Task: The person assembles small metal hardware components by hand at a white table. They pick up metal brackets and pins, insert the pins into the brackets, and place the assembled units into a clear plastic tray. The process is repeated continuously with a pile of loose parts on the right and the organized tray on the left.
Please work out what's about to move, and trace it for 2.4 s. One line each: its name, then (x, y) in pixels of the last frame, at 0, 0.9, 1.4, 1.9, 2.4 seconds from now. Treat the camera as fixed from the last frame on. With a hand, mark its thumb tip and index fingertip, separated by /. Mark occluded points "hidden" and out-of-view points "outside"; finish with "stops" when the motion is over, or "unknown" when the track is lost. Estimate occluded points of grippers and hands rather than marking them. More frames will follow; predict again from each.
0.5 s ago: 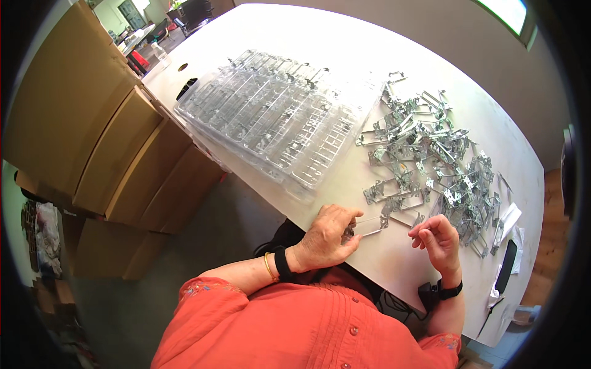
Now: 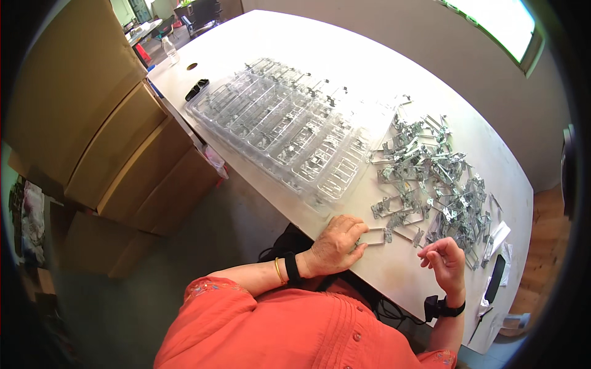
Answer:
left hand: (363, 245)/(367, 229) (362, 242)/(367, 225) (360, 240)/(369, 228) (359, 247)/(368, 239) (362, 255)/(370, 247)
right hand: (429, 252)/(431, 252) (426, 284)/(427, 286) (434, 279)/(432, 282) (433, 280)/(432, 285) (440, 279)/(437, 286)

